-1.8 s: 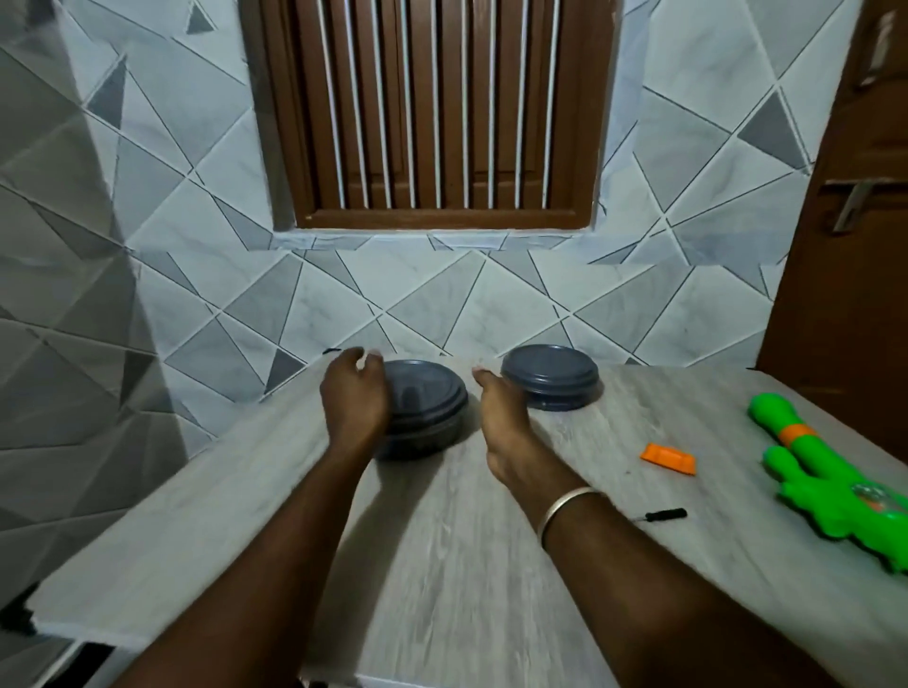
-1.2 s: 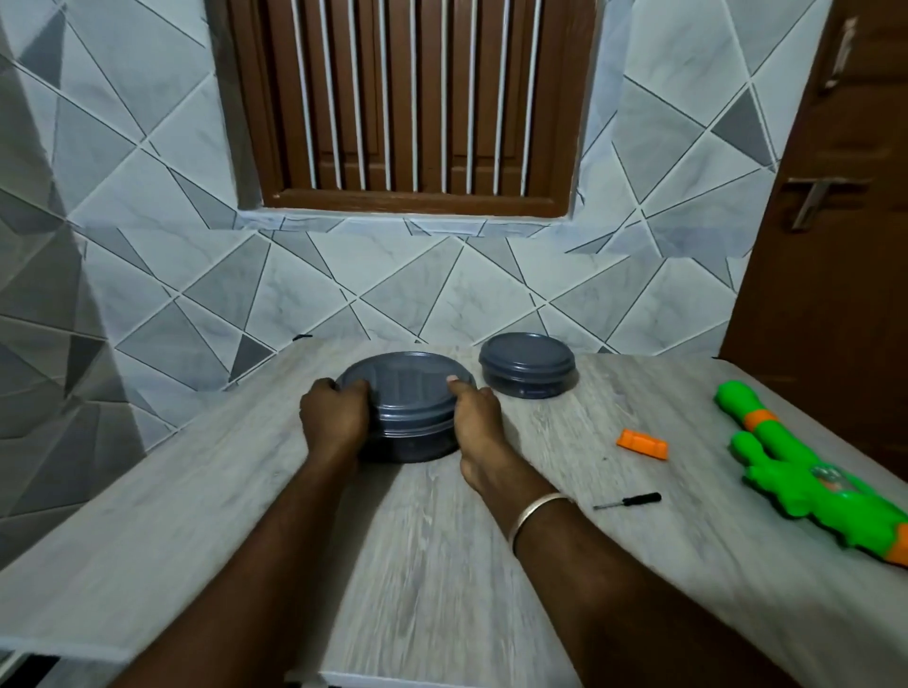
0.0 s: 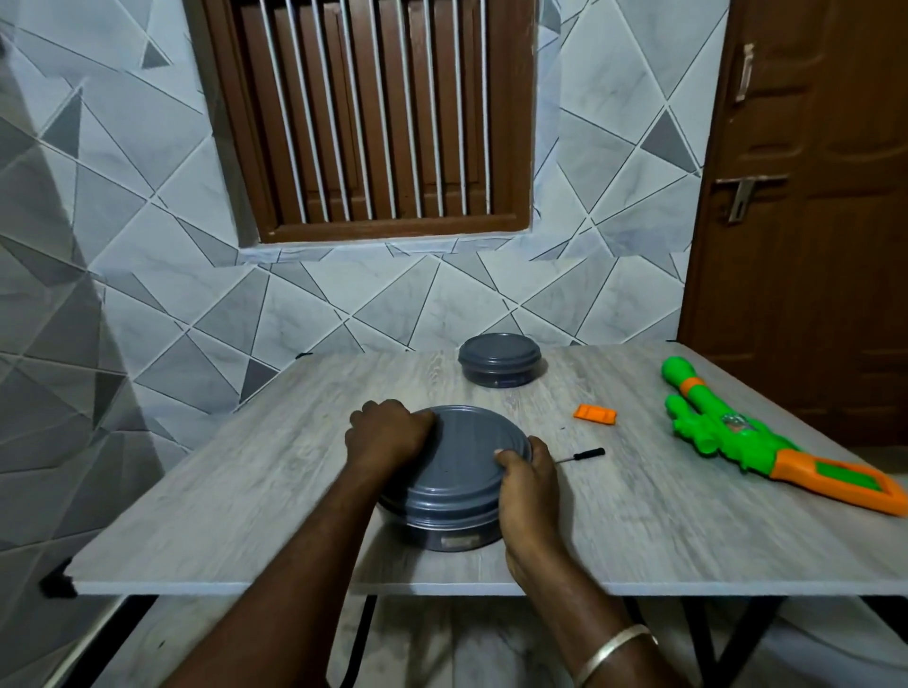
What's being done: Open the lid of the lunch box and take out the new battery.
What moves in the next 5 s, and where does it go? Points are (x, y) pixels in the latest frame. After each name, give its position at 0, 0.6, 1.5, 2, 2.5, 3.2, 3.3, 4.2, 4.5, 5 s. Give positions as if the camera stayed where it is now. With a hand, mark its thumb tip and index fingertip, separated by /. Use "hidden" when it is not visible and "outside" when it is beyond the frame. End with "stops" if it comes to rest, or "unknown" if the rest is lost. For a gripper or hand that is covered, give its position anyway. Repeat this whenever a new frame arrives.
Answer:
clear round lunch box base: (451, 526) (444, 532) (435, 528) (456, 508) (452, 490) (463, 494) (465, 494) (478, 501) (480, 509) (471, 515)
dark grey round lunch box lid: (454, 454) (454, 457) (452, 456) (421, 434) (374, 365) (391, 408) (392, 411) (385, 425) stops
left hand: (427, 406)/(394, 416) (422, 397)/(397, 412) (415, 389)/(406, 415) (376, 385)/(387, 403) (357, 320)/(350, 352) (419, 420)/(401, 430) (407, 427)/(403, 433) (501, 499)/(464, 496) (509, 502)/(516, 504) (491, 520)/(533, 499)
right hand: (499, 449)/(514, 433) (500, 450)/(512, 432) (519, 443)/(514, 430) (523, 459)/(531, 428) (528, 473)/(538, 441) (535, 474)/(549, 439) stops

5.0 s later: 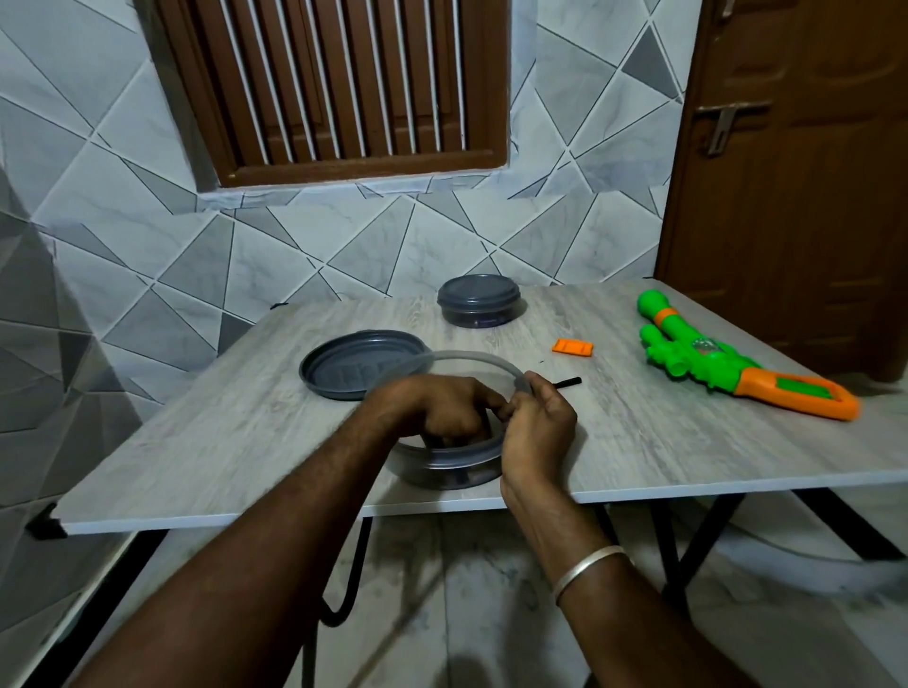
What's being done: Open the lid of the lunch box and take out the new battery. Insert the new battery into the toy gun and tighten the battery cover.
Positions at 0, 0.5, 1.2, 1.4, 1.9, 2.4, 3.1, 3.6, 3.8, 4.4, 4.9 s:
bunch of AA batteries: hidden hidden (442, 442) (458, 427) (458, 428) (459, 429) (461, 431) (470, 369) (558, 350) (674, 397) (671, 410)
left hand: (472, 443)/(513, 423) (499, 434)/(518, 423) (465, 442)/(486, 442) (448, 454)/(479, 448) (449, 455)/(473, 450) (439, 443)/(458, 452) (473, 436)/(476, 447) (493, 353)/(508, 355) (580, 328)/(594, 327) (686, 365)/(705, 382) (679, 383)/(686, 391)
right hand: (516, 395)/(527, 371) (528, 391)/(526, 371) (528, 390)/(524, 370) (527, 389)/(524, 370) (530, 388)/(526, 368) (527, 388)/(525, 368) (526, 385)/(519, 367) (545, 375)/(538, 354) (624, 344)/(614, 324) (768, 390)/(789, 368) (735, 411)/(761, 385)

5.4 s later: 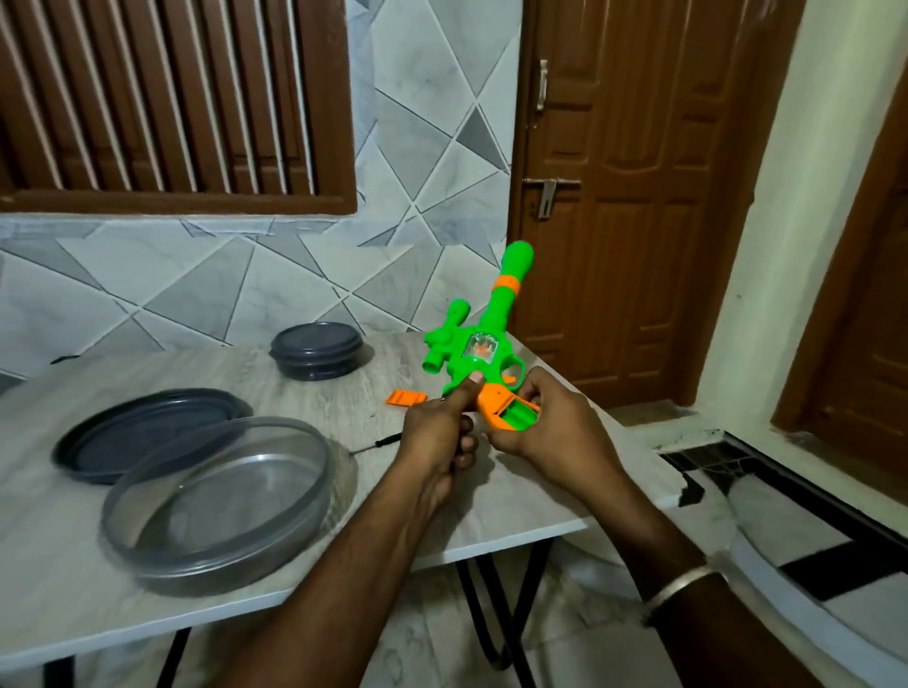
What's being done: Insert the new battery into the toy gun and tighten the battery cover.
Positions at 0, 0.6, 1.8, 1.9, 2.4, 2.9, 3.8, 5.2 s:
green and orange toy gun: (485, 350) (414, 330) (473, 342) (476, 341) (496, 359) (495, 375) (498, 380) (505, 386)
bunch of AA batteries: hidden hidden (364, 415) (364, 415) (366, 408) (413, 426) (396, 398) (437, 404)
left hand: (482, 375)/(481, 400) (347, 344)/(353, 381) (382, 417)/(397, 399) (383, 420)/(399, 403) (408, 408)/(406, 407) (437, 436)/(434, 428) (414, 406)/(406, 422) (445, 417)/(445, 395)
right hand: (487, 433)/(522, 407) (379, 381)/(341, 414) (391, 392)/(380, 407) (390, 395)/(381, 409) (440, 383)/(398, 411) (447, 396)/(414, 421) (453, 399)/(421, 428) (462, 404)/(428, 423)

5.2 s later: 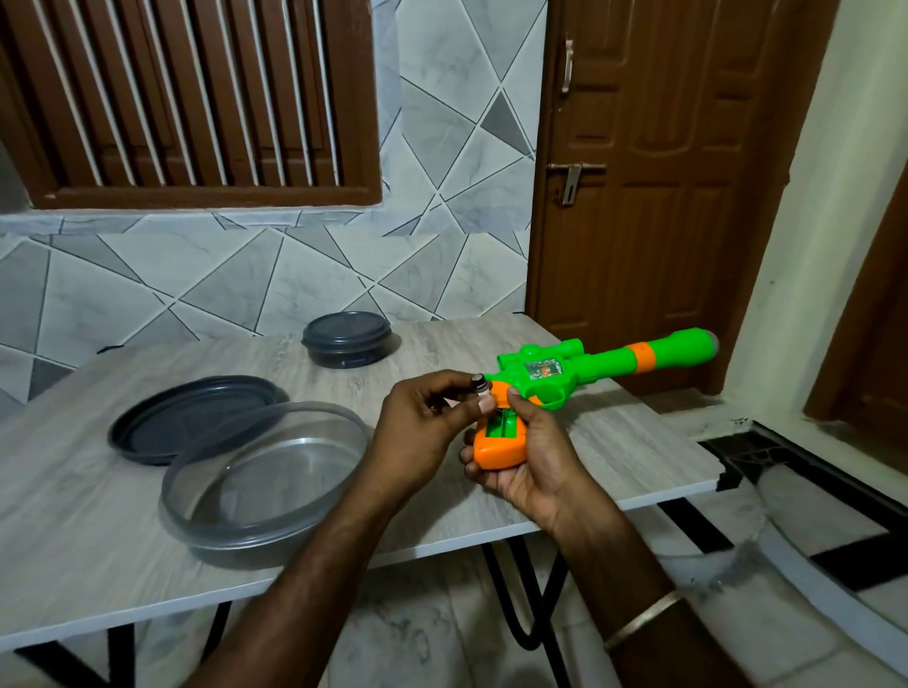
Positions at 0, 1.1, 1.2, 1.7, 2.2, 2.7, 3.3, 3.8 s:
green and orange toy gun: (545, 372) (545, 367) (545, 366) (533, 364) (536, 350) (543, 359) (549, 357) (550, 356)
bunch of AA batteries: (480, 389) (502, 430) (501, 429) (500, 427) stops
left hand: (488, 401)/(487, 380) (492, 439)/(510, 428) (493, 437)/(510, 426) (488, 444)/(505, 441) (436, 424)/(460, 399) (447, 401)/(451, 389) (463, 403)/(482, 401) (459, 415)/(472, 397)
right hand: (503, 389)/(470, 408) (518, 394)/(482, 426) (518, 395)/(480, 428) (507, 397)/(474, 433) (515, 386)/(468, 409) (519, 394)/(472, 415) (522, 389)/(475, 420) (524, 386)/(469, 408)

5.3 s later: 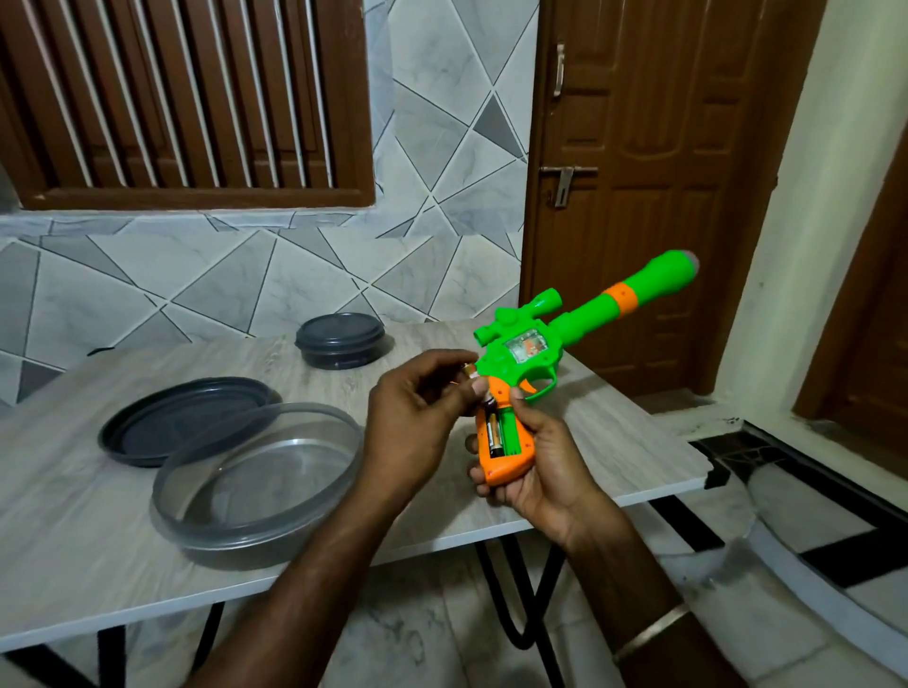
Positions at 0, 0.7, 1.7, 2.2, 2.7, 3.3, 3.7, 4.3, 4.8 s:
green and orange toy gun: (528, 349) (518, 367) (539, 380) (543, 348) (538, 352) (537, 348) (518, 349) stops
orange battery cover: (432, 384) (432, 384) (432, 384) hidden hidden (483, 400) (470, 421) (471, 431) (484, 430)
bunch of AA batteries: (492, 426) (506, 442) (519, 415) (523, 404) (522, 411) (523, 414) (506, 427) stops
left hand: (480, 385)/(475, 359) (509, 416)/(507, 411) (525, 432)/(524, 443) (455, 384)/(447, 378) (446, 377)/(440, 374) (478, 401)/(464, 388) (465, 423)/(462, 416) (471, 426)/(465, 424) (483, 422)/(469, 423)
right hand: (508, 391)/(468, 422) (506, 418)/(482, 407) (523, 416)/(487, 418) (527, 382)/(495, 385) (526, 385)/(492, 390) (519, 380)/(494, 392) (504, 390)/(477, 403) (499, 390)/(472, 395) (501, 393)/(472, 393)

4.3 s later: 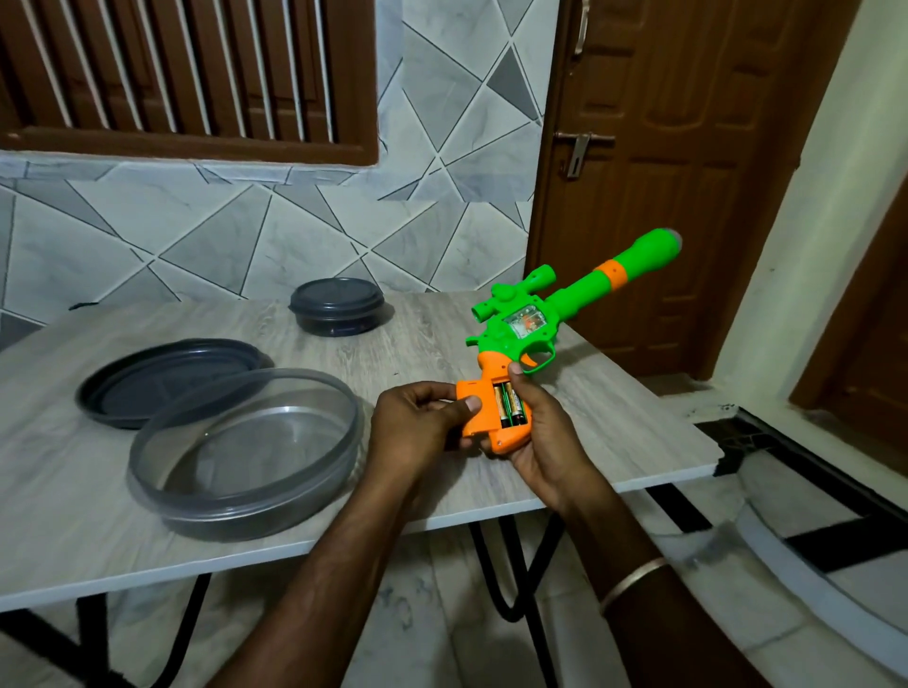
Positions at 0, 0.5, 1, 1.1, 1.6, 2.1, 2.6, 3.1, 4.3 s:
green and orange toy gun: (528, 323) (530, 325) (534, 324) (538, 323) (519, 331) (506, 326) (508, 328) (511, 330) (524, 329)
orange battery cover: (478, 406) (492, 405) (508, 409) (511, 410) (500, 409) (481, 395) (480, 395) (482, 395) (488, 392)
left hand: (475, 401)/(469, 398) (489, 397)/(473, 397) (505, 400)/(480, 406) (507, 399)/(483, 405) (425, 352)/(414, 342) (398, 360)/(388, 352) (397, 361)/(398, 347) (390, 373)/(388, 352) (443, 336)/(439, 338)
right hand: (508, 364)/(477, 368) (509, 367)/(477, 367) (516, 365)/(486, 367) (510, 367)/(486, 363) (491, 367)/(475, 372) (477, 354)/(460, 360) (478, 354)/(461, 360) (482, 355)/(465, 361) (485, 357)/(471, 360)

